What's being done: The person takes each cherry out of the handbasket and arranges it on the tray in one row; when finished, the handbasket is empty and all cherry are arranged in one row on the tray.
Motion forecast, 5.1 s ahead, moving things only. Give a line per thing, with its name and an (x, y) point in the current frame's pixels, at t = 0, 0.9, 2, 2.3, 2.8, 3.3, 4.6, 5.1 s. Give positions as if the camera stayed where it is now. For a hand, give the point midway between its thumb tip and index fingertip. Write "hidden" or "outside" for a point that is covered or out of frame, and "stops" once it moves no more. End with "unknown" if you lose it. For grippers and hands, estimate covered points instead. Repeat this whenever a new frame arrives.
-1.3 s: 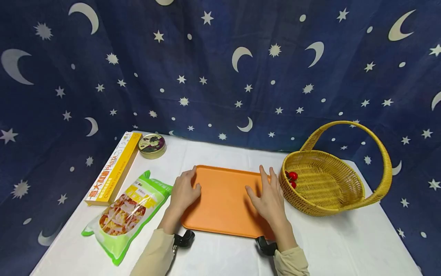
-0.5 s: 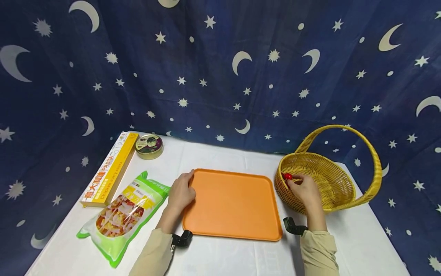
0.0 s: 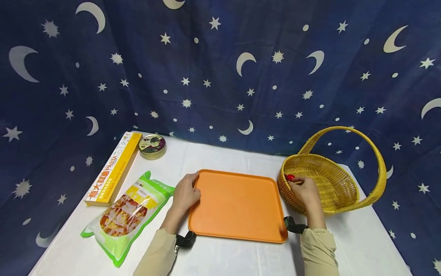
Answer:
dark red cherry: hidden (245, 167) (215, 175) stops
right hand: (293, 184) (244, 167) (219, 176) (218, 174) (218, 176) (224, 173) (292, 164) (295, 178)

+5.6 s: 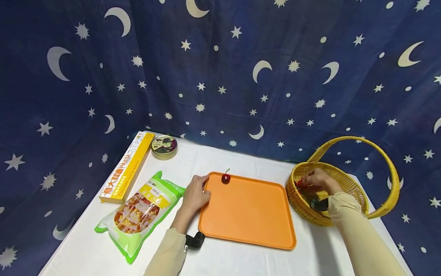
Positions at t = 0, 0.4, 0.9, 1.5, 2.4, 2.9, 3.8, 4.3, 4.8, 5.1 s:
red cherry: (300, 183) (302, 175) (308, 168) (264, 171) (235, 181) stops
right hand: (305, 185) (305, 177) (309, 170) (265, 171) (239, 179) (238, 179) (255, 174) (279, 166) (297, 168) (300, 173)

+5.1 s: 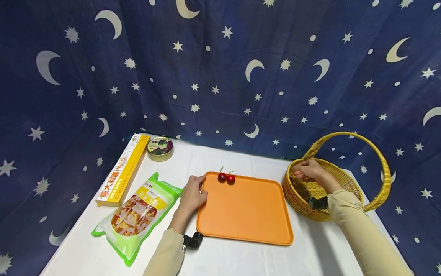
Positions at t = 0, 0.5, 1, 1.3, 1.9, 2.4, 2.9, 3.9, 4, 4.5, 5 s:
red cherry: hidden hidden hidden (292, 176) (295, 167) (268, 166) (247, 176) (239, 180) stops
right hand: (295, 170) (295, 180) (292, 181) (293, 179) (295, 169) (270, 168) (249, 177) (241, 180) (242, 179) (261, 170) (291, 166)

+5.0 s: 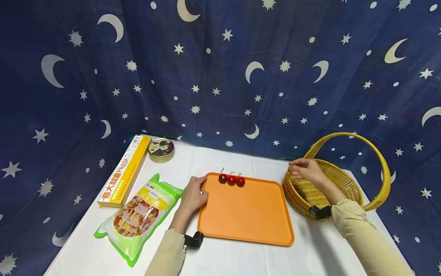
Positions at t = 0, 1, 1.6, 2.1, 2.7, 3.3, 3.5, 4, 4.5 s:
red cherry: hidden hidden (296, 177) (296, 166) (260, 172) (248, 182) stops
right hand: (291, 167) (294, 189) (296, 180) (296, 167) (262, 173) (251, 182) (250, 183) (252, 181) (254, 182)

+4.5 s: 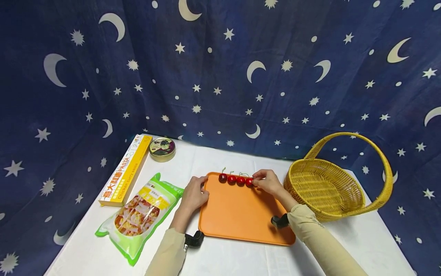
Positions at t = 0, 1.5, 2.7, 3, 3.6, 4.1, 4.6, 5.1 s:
red cherry: hidden hidden (300, 184) (301, 174) (285, 170) (262, 177) (258, 182) (257, 181)
right hand: (255, 181) (301, 183) (301, 185) (302, 175) (286, 171) (264, 178) (259, 183) (259, 183)

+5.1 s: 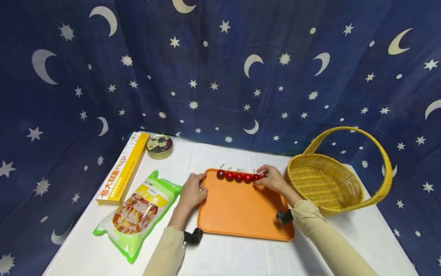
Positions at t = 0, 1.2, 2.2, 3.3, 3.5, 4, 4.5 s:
red cherry: hidden hidden hidden (300, 184) (302, 182) (289, 171) hidden
right hand: (257, 179) (292, 162) (302, 195) (302, 186) (304, 182) (290, 171) unknown

